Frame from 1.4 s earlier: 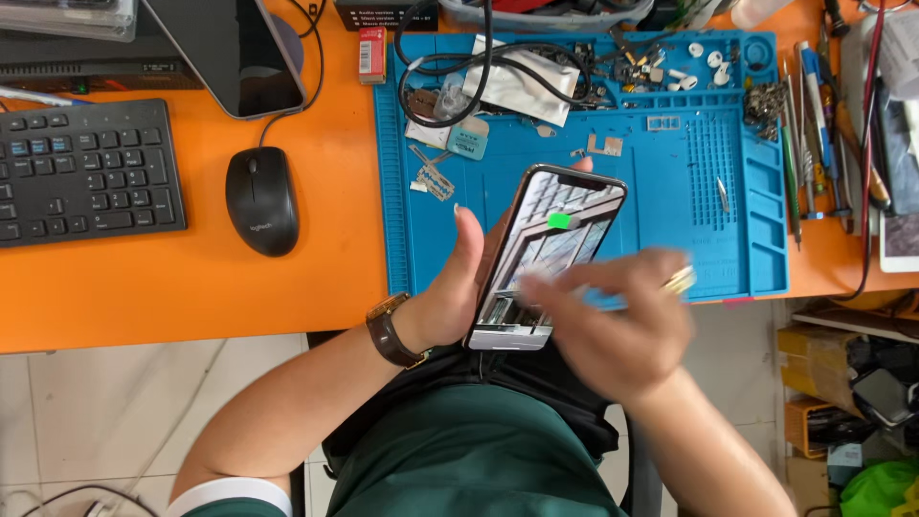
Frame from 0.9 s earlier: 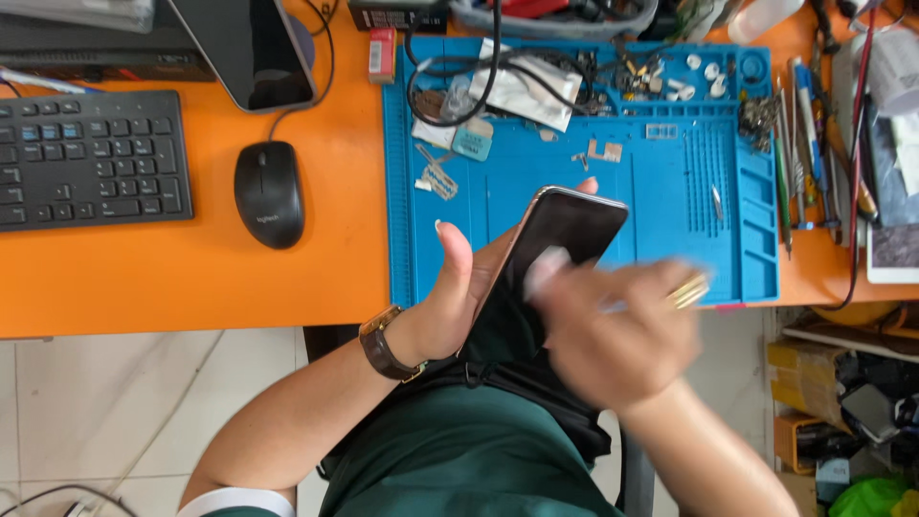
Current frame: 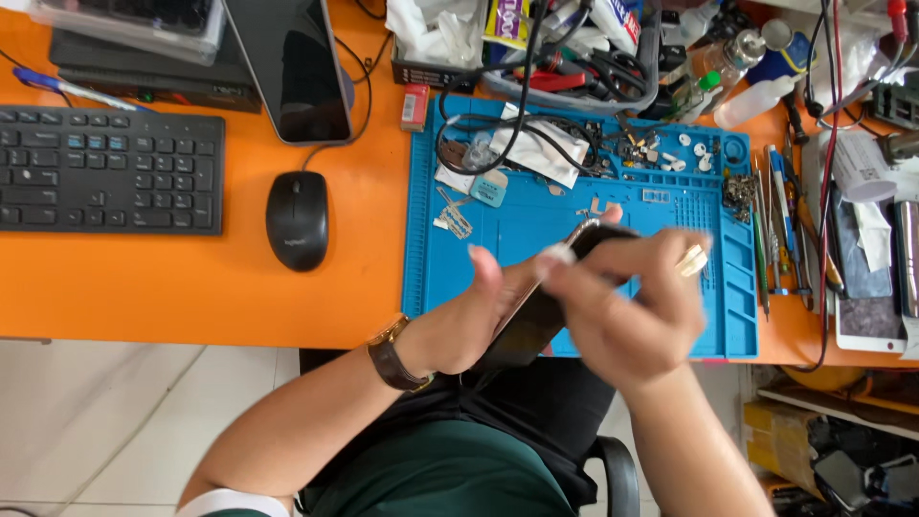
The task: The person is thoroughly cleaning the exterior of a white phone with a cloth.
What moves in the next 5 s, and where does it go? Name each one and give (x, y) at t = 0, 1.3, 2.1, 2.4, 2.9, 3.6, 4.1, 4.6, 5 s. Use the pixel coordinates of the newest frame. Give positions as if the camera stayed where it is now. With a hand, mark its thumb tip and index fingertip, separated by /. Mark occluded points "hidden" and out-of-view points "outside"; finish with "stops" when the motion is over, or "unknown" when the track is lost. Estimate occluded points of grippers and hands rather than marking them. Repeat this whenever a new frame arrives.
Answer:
white iPhone: (546, 302) (523, 294) (532, 259) (532, 285) (538, 270) (561, 267) (519, 264) (509, 262) (511, 272)
small white cleaning cloth: (554, 260) (585, 231) (487, 336) (558, 254) (606, 226) (632, 236) (533, 288) (527, 318) (534, 322)
left hand: (478, 263)/(610, 245) (486, 271)/(551, 204) (445, 217)/(556, 225) (492, 262)/(556, 255) (525, 242)/(552, 231) (591, 329)/(533, 187) (537, 341)/(507, 196) (541, 288)/(519, 217) (499, 247)/(520, 193)
right hand: (560, 261)/(542, 272) (568, 242)/(583, 252) (481, 345)/(489, 354) (552, 254)/(557, 268) (611, 239)/(619, 226) (636, 245)/(648, 247) (530, 300)/(544, 306) (522, 329)/(536, 341) (528, 331)/(541, 346)

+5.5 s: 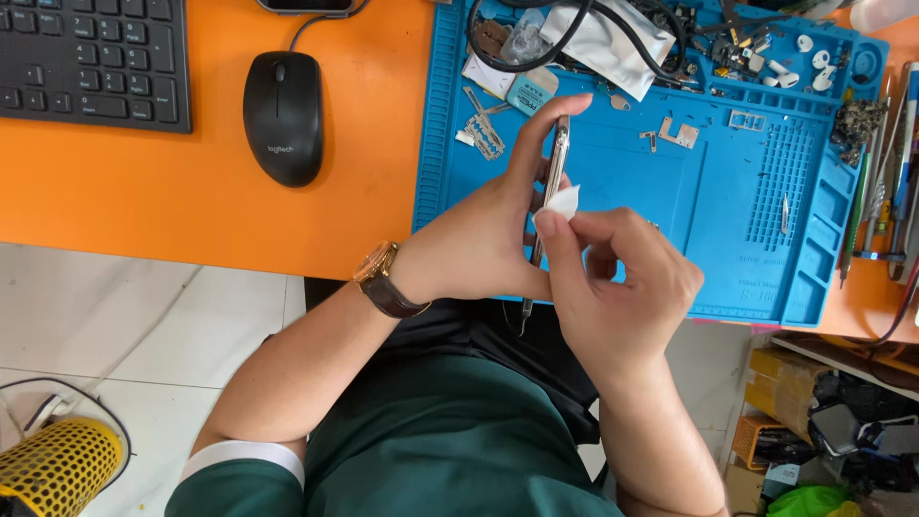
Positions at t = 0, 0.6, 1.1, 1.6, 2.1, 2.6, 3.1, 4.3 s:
white iPhone: (547, 205) (554, 206) (544, 275) (605, 278) (617, 298) (621, 308) (640, 331) (611, 319)
small white cleaning cloth: (561, 204) (588, 166) (604, 230) hidden hidden hidden hidden (697, 214)
left hand: (585, 283)/(587, 108) (595, 266)/(598, 117) (539, 304)/(602, 219) (621, 340)/(637, 215) (623, 292)/(643, 239) (588, 333)/(595, 268) (626, 450)/(627, 318) (592, 370)/(643, 326)
right hand: (551, 220)/(567, 246) (583, 178)/(599, 185) (602, 233)/(611, 258) (659, 283)/(702, 280) (713, 316)/(698, 370) (742, 316)/(689, 335) (772, 313)/(699, 326) (738, 222)/(729, 186)

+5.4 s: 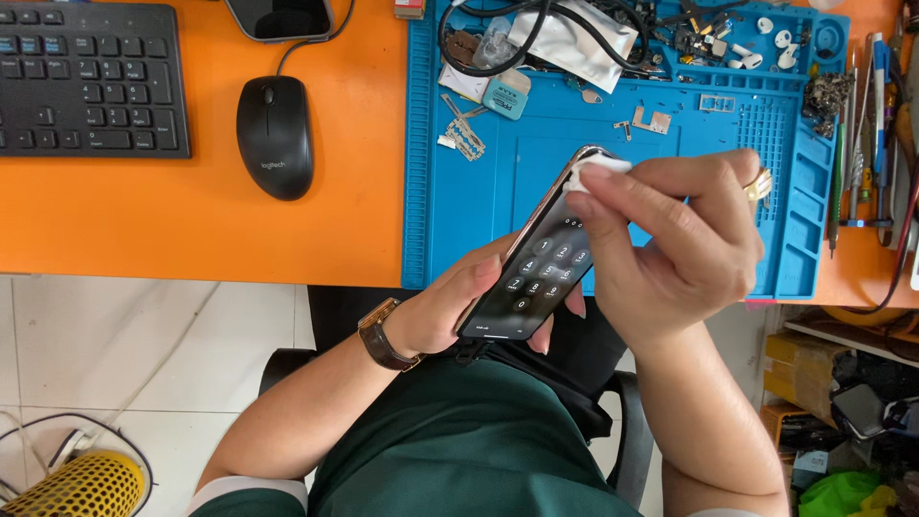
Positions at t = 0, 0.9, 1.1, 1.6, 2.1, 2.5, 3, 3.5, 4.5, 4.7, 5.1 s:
white iPhone: (538, 251) (563, 270) (557, 266) (554, 267) (553, 237) (550, 227) (556, 215) (602, 190) (553, 309) (534, 308) (498, 332)
small white cleaning cloth: (595, 171) (473, 358) (497, 354) (600, 266) (495, 272) (534, 289) (654, 159) (717, 144) (592, 269) (600, 257) (569, 252)
left hand: (498, 271)/(574, 223) (473, 294)/(573, 262) (465, 292)/(562, 264) (479, 293)/(557, 255) (480, 315)/(496, 254) (504, 283)/(518, 226) (512, 206)/(591, 205) (611, 278)/(567, 149) (535, 368)/(571, 369) (507, 365)/(581, 349) (479, 360)/(549, 372)
right hand: (575, 184)/(595, 186) (500, 376)/(475, 367) (490, 365)/(493, 366) (594, 266)/(602, 274) (484, 289)/(493, 284) (527, 302)/(533, 298) (649, 150)/(653, 143) (735, 122)/(734, 134) (575, 264)/(600, 268) (593, 253)/(597, 260) (580, 257)/(573, 258)

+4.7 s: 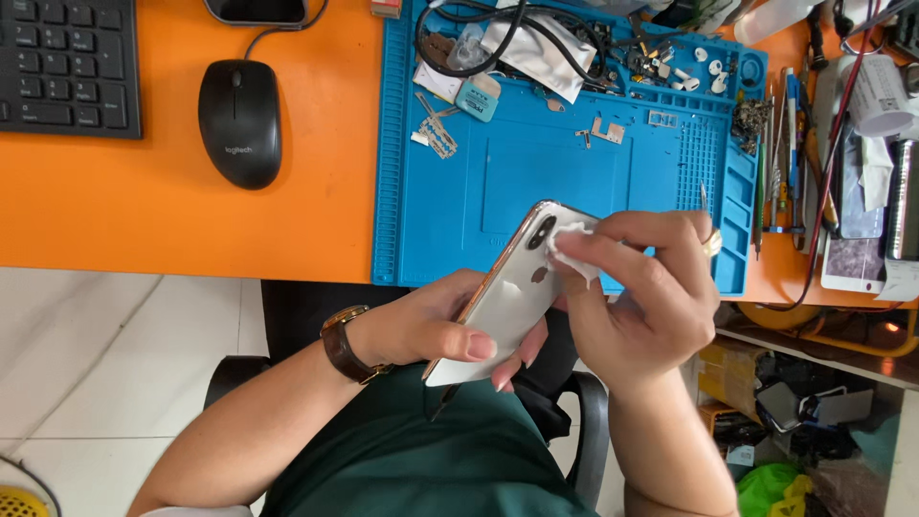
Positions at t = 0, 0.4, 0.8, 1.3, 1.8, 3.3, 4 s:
white iPhone: (511, 297) (472, 326) (445, 309) (428, 303) stops
small white cleaning cloth: (573, 248) (540, 247) (472, 244) (470, 240) (465, 253) (454, 220) (450, 220)
left hand: (489, 349)/(554, 338) (455, 352)/(520, 366) (438, 317)/(491, 338) (416, 293)/(485, 336) (414, 303)/(484, 339) (411, 305)/(482, 340) (410, 305)/(479, 326)
right hand: (566, 245)/(570, 251) (551, 251)/(544, 253) (474, 247)/(469, 255) (469, 243)/(469, 245) (456, 254)/(465, 255) (465, 227)/(459, 230) (457, 227)/(463, 234)

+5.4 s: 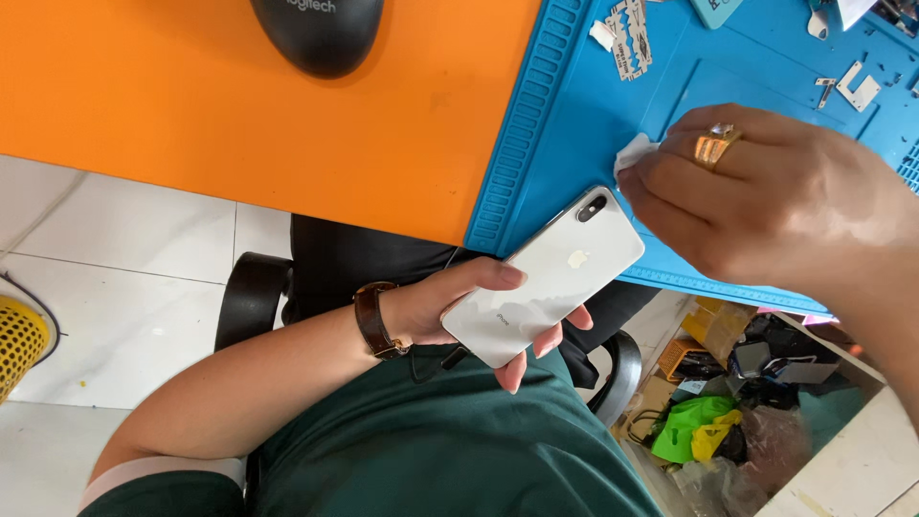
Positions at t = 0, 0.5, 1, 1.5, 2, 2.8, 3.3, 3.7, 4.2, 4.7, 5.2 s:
white iPhone: (543, 279) (540, 284) (536, 283) (536, 282) (535, 281) (540, 287) (550, 284) (565, 344) (718, 266) (776, 374) (718, 394)
small white cleaning cloth: (633, 154) (616, 177) (621, 178) (611, 179) (607, 181) (582, 200) (627, 210) (666, 287) (683, 292) (914, 326) (898, 474)
left hand: (522, 282)/(592, 306) (524, 283)/(589, 318) (526, 279)/(589, 316) (527, 279)/(590, 332) (525, 280)/(589, 307) (522, 282)/(589, 323) (529, 278)/(589, 304) (552, 363)/(606, 366) (679, 296)/(673, 340) (761, 493)/(697, 398) (693, 467)/(782, 328)
right hand: (670, 181)/(635, 175) (621, 225)/(595, 219) (611, 237)/(600, 224) (603, 240)/(594, 226) (599, 242)/(578, 231) (578, 202)/(592, 205) (630, 192)/(633, 196) (649, 311)/(673, 313) (700, 282)/(721, 295) outside/(908, 330) outside/(885, 461)

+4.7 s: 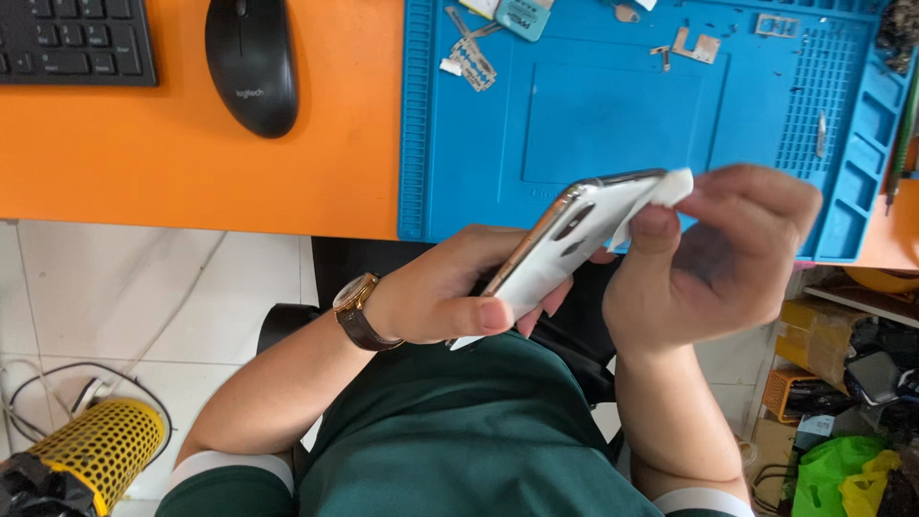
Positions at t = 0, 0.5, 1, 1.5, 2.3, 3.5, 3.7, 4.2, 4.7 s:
white iPhone: (560, 254) (553, 295) (512, 259) (566, 242) (600, 212) (460, 150) (514, 153) (560, 213) (526, 120)
small white cleaning cloth: (661, 195) (612, 286) (581, 244) (562, 217) hidden (589, 241) (488, 302) (676, 70) (568, 262)
left hand: (499, 313)/(558, 311) (538, 356)/(602, 235) (498, 309)/(521, 207) (484, 381)/(504, 164) (586, 302)/(614, 152) (500, 249)/(521, 73) (497, 211)/(590, 105) (523, 252)/(603, 199) (573, 196)/(535, 79)
right hand: (658, 218)/(683, 207) (635, 298)/(612, 283) (591, 245)/(567, 212) (580, 219)/(545, 193) (552, 247)/(537, 227) (610, 249)/(589, 251) (513, 295)/(504, 292) (693, 48)/(732, 67) (539, 257)/(548, 219)

